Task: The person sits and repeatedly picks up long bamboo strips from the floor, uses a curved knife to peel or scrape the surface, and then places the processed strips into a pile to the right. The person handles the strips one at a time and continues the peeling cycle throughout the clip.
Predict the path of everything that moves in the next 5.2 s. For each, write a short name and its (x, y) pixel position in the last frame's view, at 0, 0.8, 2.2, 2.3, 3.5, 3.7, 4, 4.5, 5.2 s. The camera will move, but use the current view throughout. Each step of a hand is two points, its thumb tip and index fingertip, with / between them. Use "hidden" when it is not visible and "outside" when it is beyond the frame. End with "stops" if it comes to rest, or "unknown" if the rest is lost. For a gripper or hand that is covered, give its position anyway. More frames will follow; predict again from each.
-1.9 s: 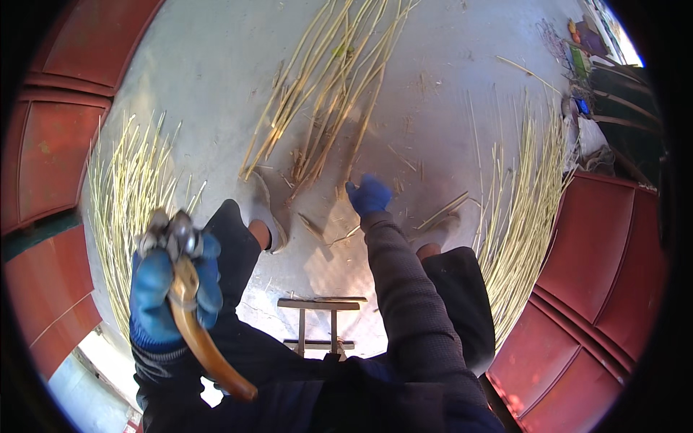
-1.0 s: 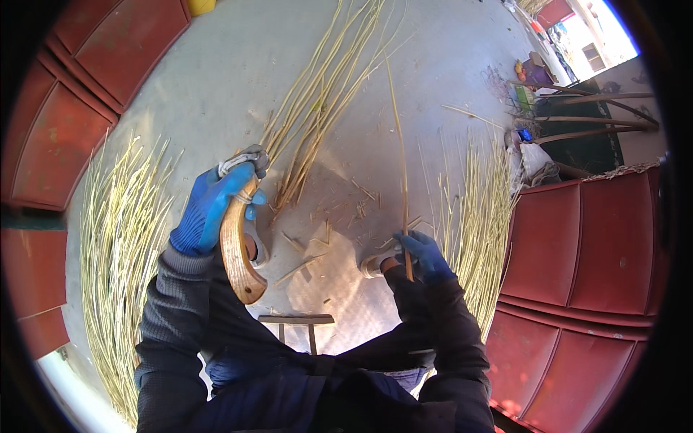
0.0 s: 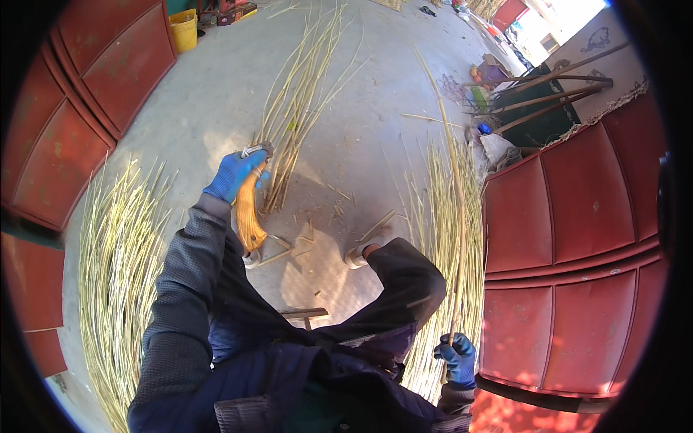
curved knife with wooden handle: (247, 195) (276, 316) (321, 314) (320, 311) (314, 309) (329, 241) (325, 211) (298, 162) (325, 206)
long bamboo strip: (459, 206) (395, 168) (455, 221) (452, 217) (414, 189) (402, 155) (372, 128) (338, 161) (365, 202)
left hand: (261, 151)/(266, 159) (310, 310)/(308, 294) (322, 324)/(312, 305) (322, 322)/(312, 303) (326, 318)/(317, 299) (344, 257)/(332, 232) (380, 172)/(363, 171) (317, 110)/(322, 111) (348, 164)/(349, 165)
right hand: (443, 347)/(445, 341) (367, 244)/(354, 231) (414, 230)/(389, 204) (432, 211)/(405, 188) (466, 109)/(420, 104) (414, 111)/(375, 116) (380, 218)/(380, 197) (398, 326)/(402, 319) (390, 328)/(391, 318)

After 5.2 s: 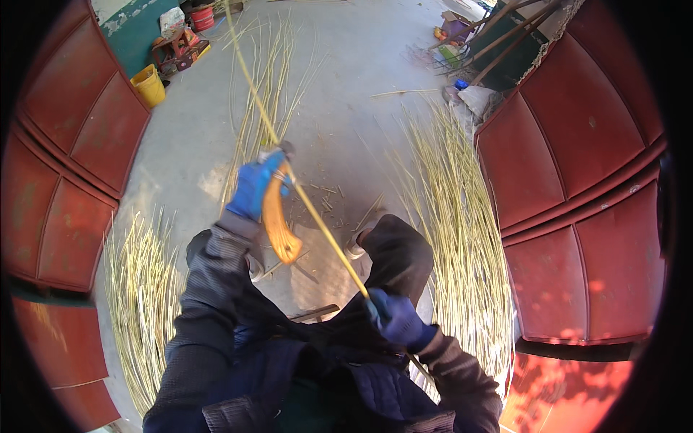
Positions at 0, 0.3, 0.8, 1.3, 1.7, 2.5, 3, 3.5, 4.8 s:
curved knife with wooden handle: (273, 204) (248, 179) (244, 181) (308, 234) (187, 136) (236, 211) (231, 206) (251, 232) (240, 243)
long bamboo strip: (298, 189) (299, 209) (306, 237) (342, 226) (311, 258) (451, 291) (445, 289) hidden hidden
left hand: (279, 159)/(287, 160) (252, 138)/(263, 142) (250, 139)/(257, 147) (323, 187)/(332, 185) (188, 100)/(194, 102) (254, 179)/(261, 177) (252, 186)/(250, 190) (270, 201)/(271, 207) (241, 252)/(237, 231)
right hand: (371, 311)/(371, 300) (405, 357)/(401, 344) (380, 348)/(374, 340) (371, 302)/(367, 292) (415, 401)/(417, 396) (449, 304)/(452, 306) (439, 291)/(439, 292) (466, 270)/(475, 268) (265, 208)/(270, 205)

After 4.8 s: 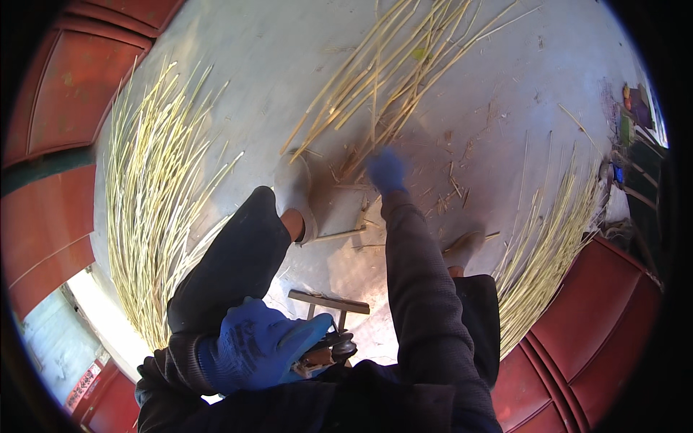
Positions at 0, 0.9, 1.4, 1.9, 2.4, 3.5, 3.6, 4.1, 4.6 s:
curved knife with wooden handle: (323, 353) (349, 380) (337, 429) (326, 419) (322, 418) (336, 428) outside (413, 432) (431, 355)
long bamboo strip: hidden (557, 397) outside outside (500, 422) outside outside (603, 386) (475, 331)
left hand: (318, 365)/(325, 317) (350, 392)/(350, 370) outside/(339, 423) (329, 431)/(323, 412) (321, 425)/(318, 410) outside/(337, 425) outside/(353, 428) outside/(503, 411) (513, 357)/(512, 307)
right hand: (366, 155)/(375, 150) (427, 423)/(417, 412) outside outside (360, 427)/(358, 415) outside outside (424, 415)/(436, 416) outside/(412, 429)

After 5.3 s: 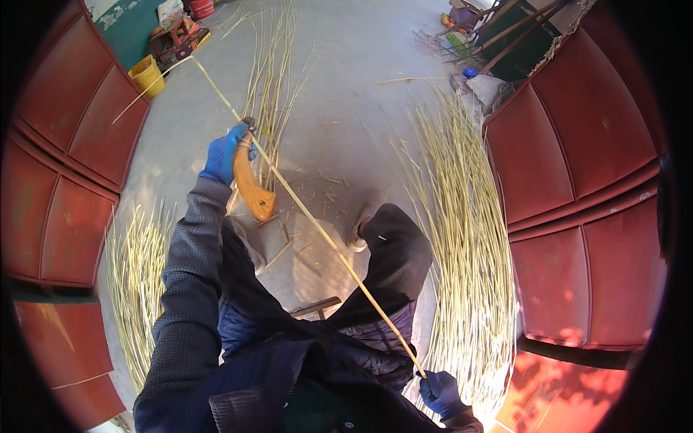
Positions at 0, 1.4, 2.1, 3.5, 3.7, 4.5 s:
curved knife with wooden handle: (244, 173) (248, 190) (270, 228) (159, 165) (169, 176) (227, 218)
long bamboo strip: (303, 209) (309, 219) (325, 237) (479, 280) (473, 292) hidden
left hand: (246, 129)/(254, 133) (258, 144)/(264, 146) (298, 180)/(306, 184) (161, 138)/(170, 135) (180, 155)/(187, 149) (236, 174)/(244, 179)
right hand: (420, 378)/(419, 371) (404, 376)/(404, 366) (367, 311)/(365, 304) (478, 300)/(481, 297) (473, 294)/(473, 294) (443, 278)/(446, 275)

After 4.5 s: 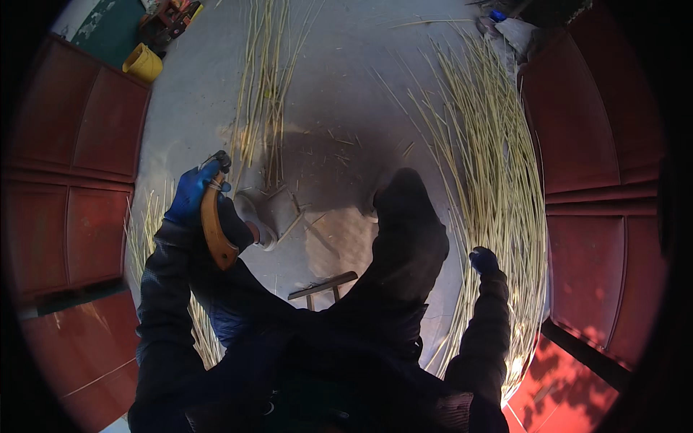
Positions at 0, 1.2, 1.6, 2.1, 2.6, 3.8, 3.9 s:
curved knife with wooden handle: (210, 212) (162, 215) (169, 216) (175, 215) (194, 228) (234, 334) (235, 336)
long bamboo strip: hidden hidden (345, 120) (345, 114) (306, 120) (234, 215) (235, 219)
small bunch of bamboo strips: hidden (297, 94) (322, 102) stops
left hand: (211, 163)/(225, 164) (149, 202)/(167, 211) (157, 198)/(169, 211) (172, 184)/(184, 189) (190, 181)/(201, 182) (255, 329)/(255, 316) (254, 325)/(254, 312)
right hand: (471, 254)/(474, 250) (324, 198)/(324, 183) (356, 169)/(367, 163) (352, 171)/(360, 173) (316, 185)/(318, 178) (247, 257)/(233, 252) (243, 267)/(232, 261)

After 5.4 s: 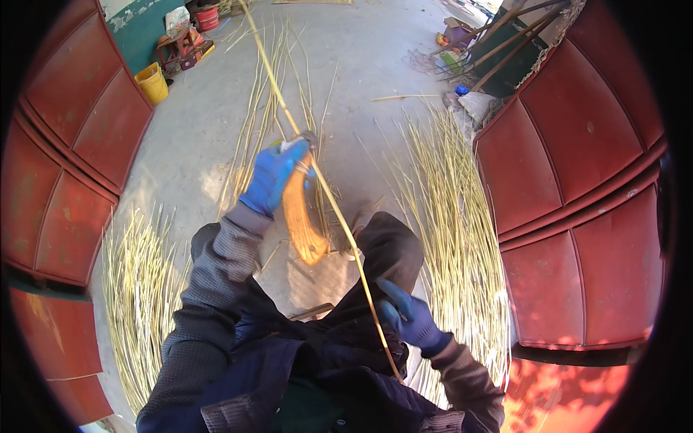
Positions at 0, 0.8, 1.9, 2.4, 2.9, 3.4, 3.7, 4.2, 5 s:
curved knife with wooden handle: (295, 200) (297, 208) (140, 125) (239, 202) (210, 195) (243, 224) (246, 222) (225, 219) (228, 230)
long bamboo strip: (319, 175) (350, 230) (398, 254) (467, 340) hidden hidden hidden hidden hidden
long bamboo strip: hidden hidden hidden hidden hidden hidden hidden (319, 169) (332, 135)
left hand: (304, 146)/(308, 155) (307, 165)/(314, 164) (137, 93)/(146, 91) (254, 164)/(263, 166) (228, 170)/(231, 169) (258, 185)/(263, 193) (259, 190)/(264, 198) (230, 211)/(234, 213) (241, 190)/(243, 197)
right hand: (383, 308)/(384, 283) (396, 314)/(395, 295) (455, 432)/(458, 425) (468, 355)/(467, 359) (451, 345)/(448, 347) (469, 304)/(474, 306) (394, 191)/(400, 192) (326, 226)/(331, 226) (347, 201)/(341, 209)

